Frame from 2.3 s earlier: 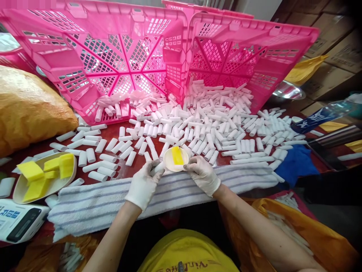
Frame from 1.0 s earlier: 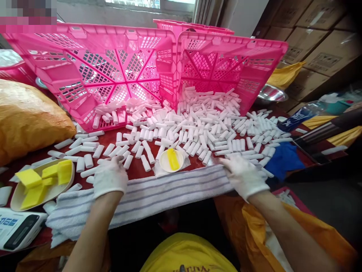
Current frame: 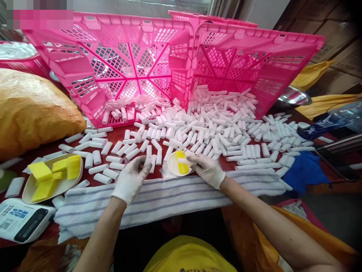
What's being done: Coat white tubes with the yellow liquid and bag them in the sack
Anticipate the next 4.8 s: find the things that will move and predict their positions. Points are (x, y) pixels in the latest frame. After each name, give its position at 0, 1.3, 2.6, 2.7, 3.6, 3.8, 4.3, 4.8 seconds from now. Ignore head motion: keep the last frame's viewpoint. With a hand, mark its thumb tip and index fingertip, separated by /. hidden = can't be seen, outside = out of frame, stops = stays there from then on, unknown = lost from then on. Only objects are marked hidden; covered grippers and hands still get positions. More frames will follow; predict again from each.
white tube: (145, 164) (175, 183) hidden hidden hidden hidden hidden hidden
white tube: (185, 161) (191, 179) hidden hidden hidden hidden hidden hidden
white tube: hidden hidden (123, 167) (131, 169) (156, 166) (157, 166) (161, 171) hidden
white tube: hidden hidden hidden hidden (186, 163) (187, 166) (193, 173) (186, 194)
left hand: (153, 163)/(150, 159) (183, 184)/(180, 177) (128, 171)/(126, 166) (135, 168)/(132, 164) (161, 164)/(160, 160) (163, 165)/(161, 162) (168, 173)/(165, 168) unknown
right hand: (192, 163)/(187, 158) (199, 171)/(198, 174) (150, 169)/(147, 170) unknown

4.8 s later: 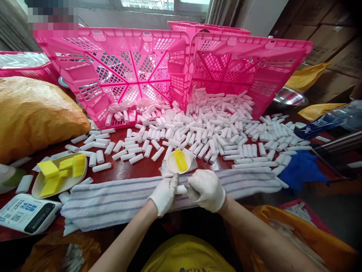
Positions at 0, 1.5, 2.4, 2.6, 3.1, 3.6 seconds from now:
white tube: hidden (145, 159) (161, 164) (159, 165) (160, 169) (169, 172)
white tube: hidden hidden (184, 161) (184, 162) (185, 166) (191, 169)
right hand: (186, 182)/(191, 188) (211, 160)/(212, 158) (190, 162)/(186, 160) (191, 162)/(187, 160) (188, 167)/(187, 162) (195, 169)/(195, 166)

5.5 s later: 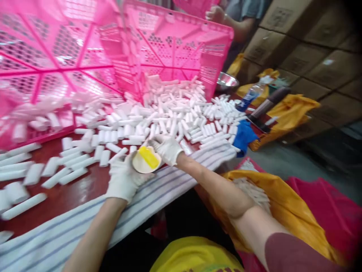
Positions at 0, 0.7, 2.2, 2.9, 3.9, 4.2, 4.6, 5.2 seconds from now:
clear plastic sheet: hidden (158, 154) (168, 156) (162, 156) (135, 174) stops
white tube: hidden hidden hidden hidden (104, 165) (88, 167) (93, 171) (93, 171)
white tube: hidden hidden hidden hidden (154, 149) (153, 156) (153, 159) (153, 161)
left hand: (152, 173)/(133, 150) (153, 174)/(134, 151) (153, 174)/(135, 151) (149, 174)/(135, 152) (122, 169)/(120, 165) (114, 168)/(110, 160) (91, 169)/(92, 167) (104, 159)/(97, 156)

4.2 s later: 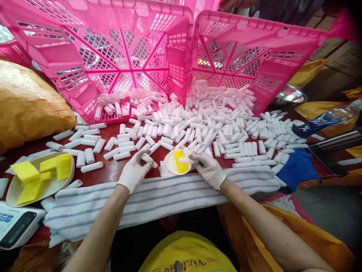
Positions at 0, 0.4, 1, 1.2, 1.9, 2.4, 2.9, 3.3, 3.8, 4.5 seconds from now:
white tube: (149, 160) (151, 165) (151, 165) (151, 165) (151, 165) (151, 165) (151, 165) (147, 175) (141, 168) (141, 168)
white tube: (186, 160) (185, 162) (185, 165) (186, 165) (195, 162) (208, 188) hidden hidden hidden hidden
white tube: hidden hidden (141, 148) (148, 150) (180, 165) (199, 188) hidden hidden hidden hidden
white tube: hidden hidden hidden hidden hidden hidden (221, 150) (212, 155) (189, 157) (186, 164)
left hand: (154, 160)/(150, 151) (138, 155)/(137, 153) (146, 149)/(141, 145) (150, 151)/(145, 147) (180, 169)/(178, 161) (202, 180)/(202, 190) unknown
right hand: (192, 162)/(189, 156) (193, 163)/(190, 157) (192, 165)/(190, 160) (190, 166)/(190, 159) (204, 157)/(200, 157) (215, 176)/(210, 186) (223, 153)/(225, 152) (214, 157)/(216, 155) (196, 157)/(192, 156) (190, 168)/(187, 161)

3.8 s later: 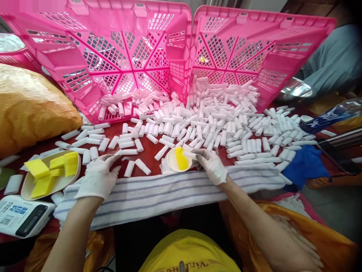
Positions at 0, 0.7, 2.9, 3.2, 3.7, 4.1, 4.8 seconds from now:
white tube: (189, 155) (186, 162) hidden hidden hidden hidden hidden
white tube: hidden hidden (133, 161) (141, 159) (156, 163) (158, 165) (161, 170)
white tube: hidden hidden hidden (190, 156) (184, 157) (186, 162) (189, 172)
left hand: (120, 165)/(122, 154) (138, 156)/(138, 152) (136, 162)/(133, 158) (146, 161)/(141, 154) (163, 162)/(158, 158) (165, 164)/(162, 158) (169, 172)/(162, 166)
right hand: (196, 154)/(192, 154) (191, 165)/(187, 158) unknown

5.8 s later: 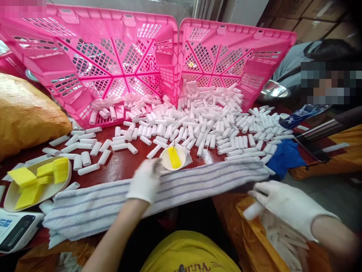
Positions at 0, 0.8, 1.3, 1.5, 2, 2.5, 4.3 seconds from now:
white tube: (154, 152) (147, 158) (148, 158) (149, 159) (146, 163) (151, 167) hidden
white tube: hidden (213, 136) (180, 153) (177, 155) (178, 159) (184, 165) hidden
left hand: (160, 166)/(163, 162) (145, 160)/(145, 157) (148, 160)/(147, 157) (151, 161)/(148, 157) (153, 161)/(148, 158) (159, 167)/(155, 162) (136, 152)/(135, 150)

